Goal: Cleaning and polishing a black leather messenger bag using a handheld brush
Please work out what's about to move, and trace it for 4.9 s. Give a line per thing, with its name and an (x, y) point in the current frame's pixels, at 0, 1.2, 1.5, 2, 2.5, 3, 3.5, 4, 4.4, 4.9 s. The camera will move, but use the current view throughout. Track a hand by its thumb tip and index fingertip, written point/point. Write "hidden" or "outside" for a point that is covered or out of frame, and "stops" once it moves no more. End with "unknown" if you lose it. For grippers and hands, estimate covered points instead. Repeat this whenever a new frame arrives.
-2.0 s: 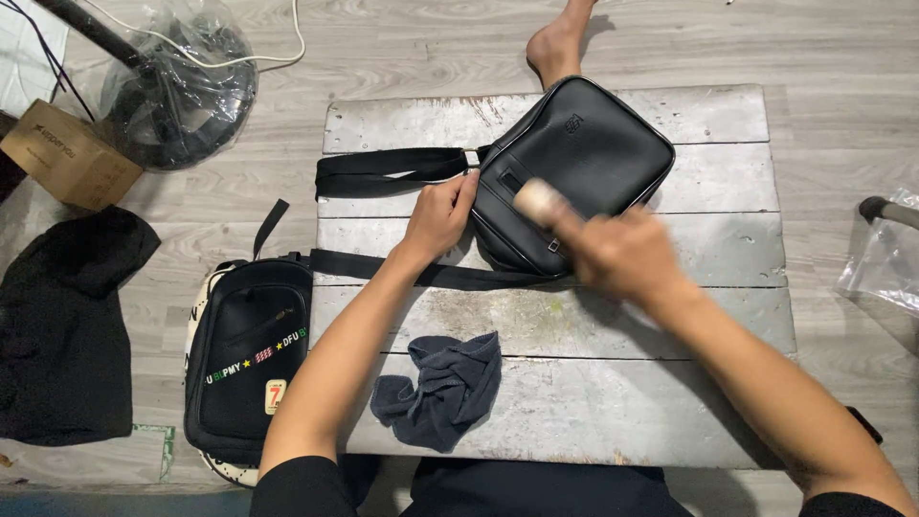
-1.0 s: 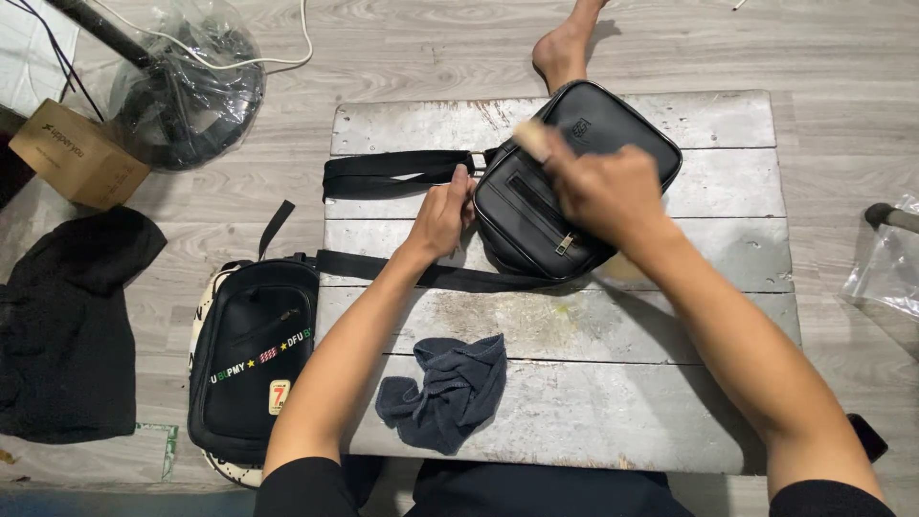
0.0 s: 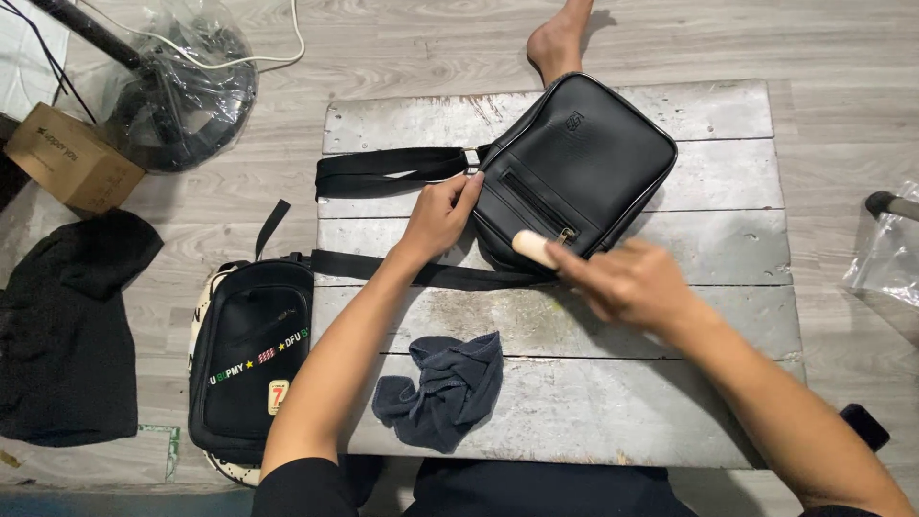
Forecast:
wooden brush with black bristles: (544, 254) (563, 227) (607, 125) (546, 150) (575, 96) (549, 142) (593, 165) (564, 242) (732, 128) (698, 137)
left hand: (482, 180)/(469, 211) (479, 180)/(468, 211) (479, 182)/(469, 212) (477, 185)/(467, 216) (477, 185)/(467, 216) (478, 183)/(468, 214) (475, 184)/(466, 213) (477, 180)/(467, 211) (515, 223)/(500, 201) (537, 258)/(549, 232)
right hand: (578, 272)/(554, 244) (595, 247)/(588, 246) (627, 150)/(617, 131) (572, 165)/(551, 146) (585, 107)/(581, 93) (574, 166)/(563, 151) (611, 196)/(594, 165) (599, 268)/(572, 244) (729, 146)/(741, 121) (703, 156)/(711, 129)

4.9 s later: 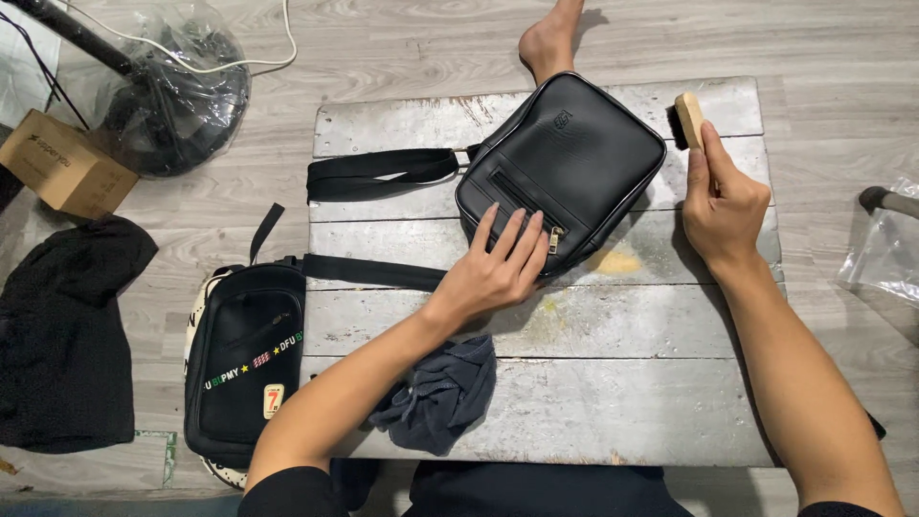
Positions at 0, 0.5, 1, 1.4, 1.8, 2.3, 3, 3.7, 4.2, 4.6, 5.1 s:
black leather messenger bag: (561, 174) (550, 173) (552, 177) (552, 173) (552, 175) (543, 158) (537, 156) (539, 155) (528, 156) (511, 165) (505, 167)
wooden brush with black bristles: (694, 132) (670, 185) (622, 185) (666, 143) (660, 150) (593, 205) (571, 208) (560, 217) (707, 109) (691, 125) (656, 138)
left hand: (533, 256)/(544, 230) (504, 253)/(484, 202) (496, 248)/(500, 203) (489, 231)/(504, 201) (494, 227)/(497, 208) (477, 203)/(488, 188) (472, 205)/(482, 185) (479, 211)/(494, 193) (485, 212)/(499, 195) (400, 244)/(468, 199) (546, 120)/(503, 71)
right hand: (699, 151)/(707, 124) (674, 210)/(688, 181) (631, 213)/(625, 189) (665, 162)/(653, 131) (667, 174)/(665, 150) (598, 244)/(608, 202) (591, 224)/(584, 188) (567, 243)/(548, 218) (699, 146)/(711, 100) (685, 163)/(708, 116) (667, 167)/(667, 131)

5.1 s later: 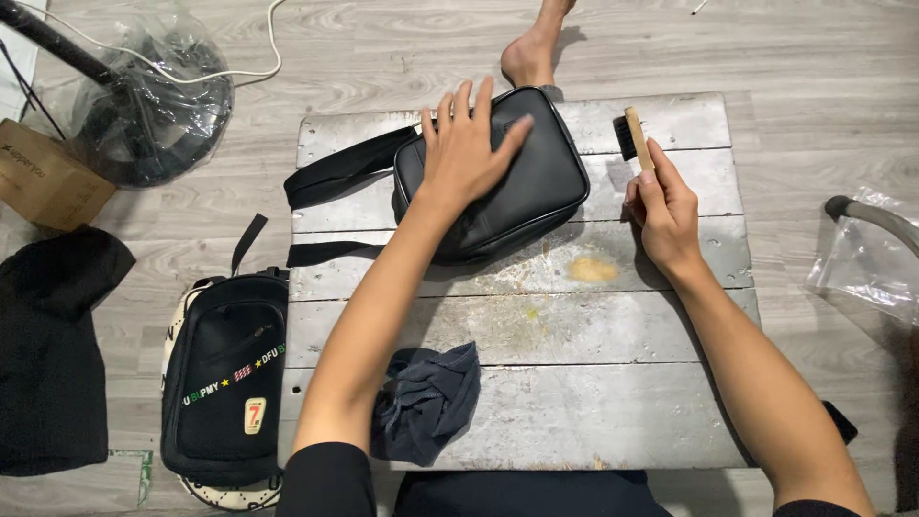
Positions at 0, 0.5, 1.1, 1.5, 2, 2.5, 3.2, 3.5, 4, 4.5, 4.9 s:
black leather messenger bag: (491, 172) (479, 205) (474, 197) (459, 178) (473, 183) (473, 195) stops
wooden brush with black bristles: (636, 145) (633, 141) (583, 203) (584, 200) (560, 238) (580, 181) (570, 198) (573, 194) (557, 226) (575, 182) (544, 221)
left hand: (530, 127)/(488, 80) (524, 164)/(522, 134) (493, 274)/(509, 198) (485, 237)/(485, 191) (486, 245)/(479, 199) (489, 257)/(482, 212) (478, 258)/(476, 214) (482, 262)/(478, 218) (486, 261)/(479, 218) stops
right hand: (647, 173)/(646, 138) (644, 172)/(647, 134) (594, 218)/(582, 206) (588, 218)/(583, 188) (563, 250)/(561, 223) (585, 202)/(589, 167) (568, 223)/(571, 186) (562, 212)/(570, 173) (567, 244)/(566, 212) (575, 210)/(581, 174) (553, 235)/(546, 199)

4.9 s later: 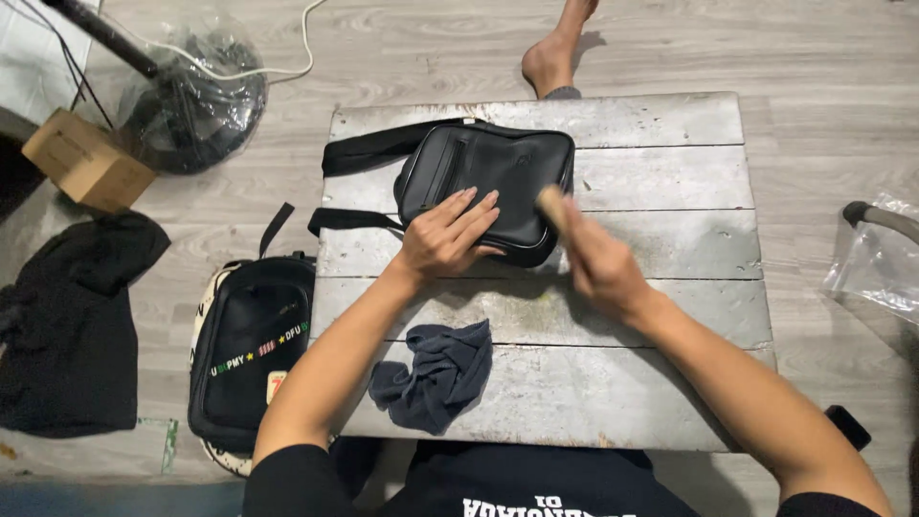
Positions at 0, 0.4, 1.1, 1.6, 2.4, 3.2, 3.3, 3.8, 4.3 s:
wooden brush with black bristles: (557, 214) (547, 229) (551, 229) (573, 185) (576, 183) (544, 237) (573, 183) (577, 182) (545, 229)
right hand: (566, 228)/(560, 193) (558, 251)/(551, 217) (563, 250)/(557, 218) (585, 206)/(579, 171) (580, 207)/(572, 166) (561, 252)/(547, 222) (587, 209)/(581, 172) (570, 204)/(570, 161) (561, 243)/(550, 214)

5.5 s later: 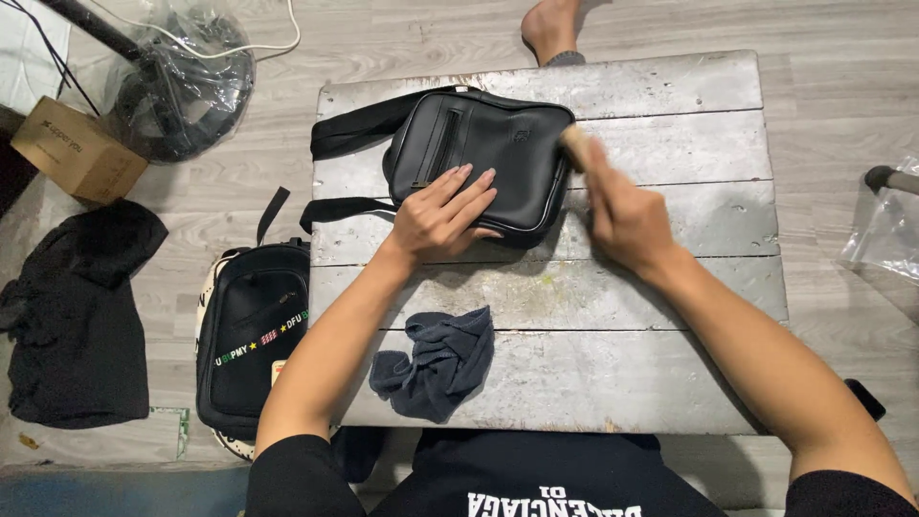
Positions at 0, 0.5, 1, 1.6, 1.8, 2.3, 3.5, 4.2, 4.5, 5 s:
wooden brush with black bristles: (580, 154) (571, 160) (556, 213) (562, 214) (588, 163) (553, 221) (572, 189) (639, 134) (616, 138) (627, 127)
left hand: (500, 225)/(497, 187) (496, 222)/(493, 185) (484, 222)/(481, 180) (487, 219)/(486, 174) (489, 222)/(485, 178) (482, 218)/(481, 174) (486, 210)/(483, 171) (502, 233)/(498, 202) (560, 250)/(519, 215) (535, 213)/(517, 218)
right hand: (591, 179)/(587, 139) (569, 184)/(559, 139) (566, 230)/(566, 191) (567, 236)/(575, 194) (584, 187)/(594, 137) (559, 239)/(564, 201) (587, 213)/(587, 173) (617, 152)/(636, 108) (606, 161)/(622, 116) (619, 154)/(635, 106)

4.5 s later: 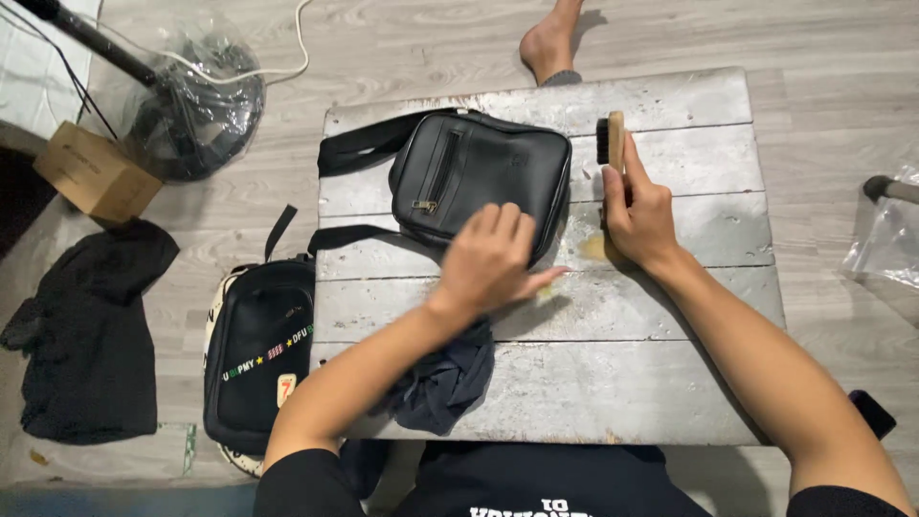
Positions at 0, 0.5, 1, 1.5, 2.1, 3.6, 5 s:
black leather messenger bag: (482, 184) (490, 170) (509, 162) (504, 154) (549, 166) (550, 180) (551, 194)
wooden brush with black bristles: (615, 149) (626, 139) (640, 146) (603, 163) (696, 151) (655, 162) (545, 277)
left hand: (561, 258)/(520, 225) (536, 222)/(518, 228) (489, 223)/(475, 224) (529, 201)/(534, 171) (491, 235)/(502, 182) (485, 245)/(506, 206) (487, 262)/(509, 210)
right hand: (606, 171)/(621, 128) (619, 165)/(633, 118) (626, 167)/(638, 125) (602, 186)/(607, 144) (683, 176)/(706, 140) (649, 193)/(661, 157) (573, 290)/(547, 275)

